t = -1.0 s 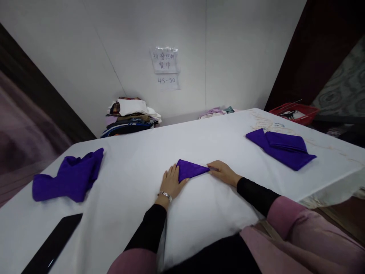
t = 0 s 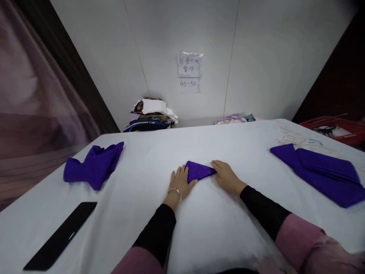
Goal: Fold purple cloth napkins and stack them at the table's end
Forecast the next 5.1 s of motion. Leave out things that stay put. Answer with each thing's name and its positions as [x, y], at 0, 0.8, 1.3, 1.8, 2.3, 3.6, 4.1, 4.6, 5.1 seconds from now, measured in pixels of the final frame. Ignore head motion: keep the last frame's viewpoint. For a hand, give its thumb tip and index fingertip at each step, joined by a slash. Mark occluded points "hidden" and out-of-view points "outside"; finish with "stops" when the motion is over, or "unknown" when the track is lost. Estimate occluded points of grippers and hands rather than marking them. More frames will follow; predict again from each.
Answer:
left hand: [196, 179]/[188, 167] [178, 195]/[173, 178] [180, 187]/[179, 178] [178, 187]/[180, 174] [179, 187]/[182, 175] [171, 193]/[179, 187] [181, 188]/[179, 191] [177, 184]/[178, 184] [200, 178]/[191, 167]
right hand: [216, 172]/[209, 163] [196, 185]/[193, 169] [196, 184]/[193, 170] [195, 184]/[190, 172] [197, 179]/[190, 174] [197, 187]/[190, 181] [197, 187]/[190, 181] [196, 187]/[189, 180] [196, 185]/[189, 172]

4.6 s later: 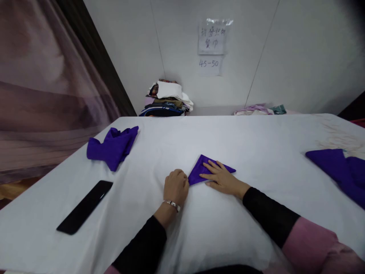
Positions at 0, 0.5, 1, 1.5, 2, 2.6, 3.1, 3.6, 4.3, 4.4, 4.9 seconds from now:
purple cloth napkin: [204, 170] [209, 165] [211, 167] [211, 167] [205, 168] [204, 169] [204, 168] [207, 165] [203, 170] stops
left hand: [188, 177]/[189, 178] [213, 175]/[204, 161] [215, 176]/[204, 161] [214, 176]/[205, 162] [208, 178]/[206, 162] [206, 156]/[201, 157] [204, 154]/[201, 159] [208, 170]/[204, 158] [193, 187]/[184, 174] [187, 185]/[183, 177] [187, 186]/[190, 175]
right hand: [207, 184]/[200, 175] [208, 182]/[201, 166] [226, 184]/[224, 165] [224, 168]/[223, 154] [202, 169]/[204, 157] [201, 170]/[204, 155] [201, 170]/[204, 155] [202, 170]/[203, 157] stops

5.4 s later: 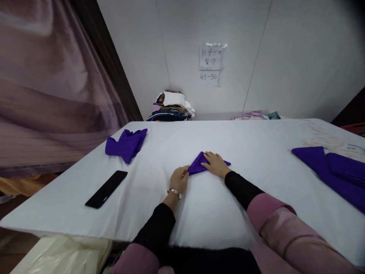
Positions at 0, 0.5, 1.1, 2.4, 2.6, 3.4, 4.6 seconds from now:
left hand: [187, 173]/[190, 167] [191, 169]/[190, 163] [189, 170]/[191, 168] [186, 179]/[191, 174] [186, 176]/[192, 172] [213, 172]/[205, 158] [210, 172]/[199, 160]

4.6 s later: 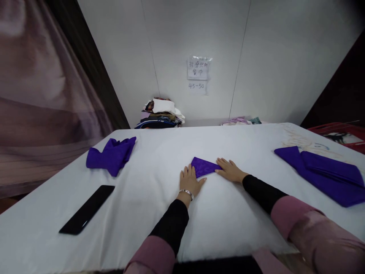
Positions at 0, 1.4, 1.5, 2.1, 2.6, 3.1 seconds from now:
purple cloth napkin: [202, 167] [207, 158] [206, 157] [202, 167] [206, 172] [203, 172]
left hand: [205, 177]/[193, 166] [194, 167]/[182, 160] [194, 166]/[189, 164] [191, 157]/[191, 157] [194, 158]/[196, 158] [189, 157]/[190, 161]
right hand: [215, 170]/[215, 161] [210, 160]/[210, 158] [209, 159]/[209, 157] [205, 169]/[203, 164] [210, 160]/[209, 158] [210, 161]/[208, 161]

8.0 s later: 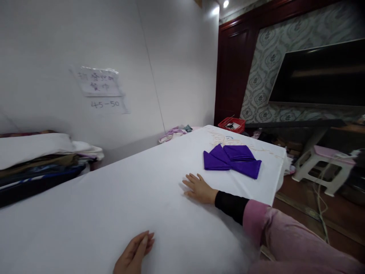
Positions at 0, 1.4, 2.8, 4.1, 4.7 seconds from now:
purple cloth napkin: hidden hidden [94, 250] [139, 262] outside
left hand: [148, 236]/[148, 234] outside outside/[108, 257] [142, 273]/[137, 244] outside
right hand: [187, 193]/[183, 182] [159, 266]/[147, 254] [151, 250]/[145, 226] [152, 240]/[144, 231] [155, 234]/[147, 227]

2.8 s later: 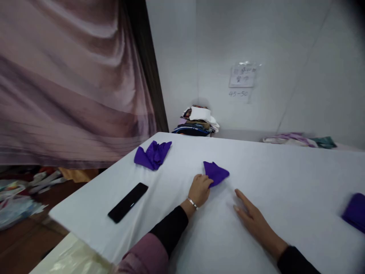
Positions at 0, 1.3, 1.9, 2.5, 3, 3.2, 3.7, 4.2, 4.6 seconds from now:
purple cloth napkin: [215, 174] [237, 203] [235, 218] [237, 194] [248, 192] [243, 190] [242, 190] [220, 208] [219, 209]
left hand: [208, 189]/[215, 183] [233, 211]/[236, 193] [249, 263]/[260, 271] [214, 197]/[218, 196] [228, 214]/[228, 197] [225, 209]/[224, 194] [221, 206]/[227, 203] [191, 187]/[195, 187] [229, 217]/[232, 203]
right hand: [236, 206]/[236, 189] [241, 202]/[236, 191] [242, 201]/[238, 191] [253, 204]/[244, 189] [294, 179]/[288, 171] [272, 185]/[270, 177] [267, 194]/[262, 187] [242, 224]/[231, 219] [243, 213]/[239, 200]

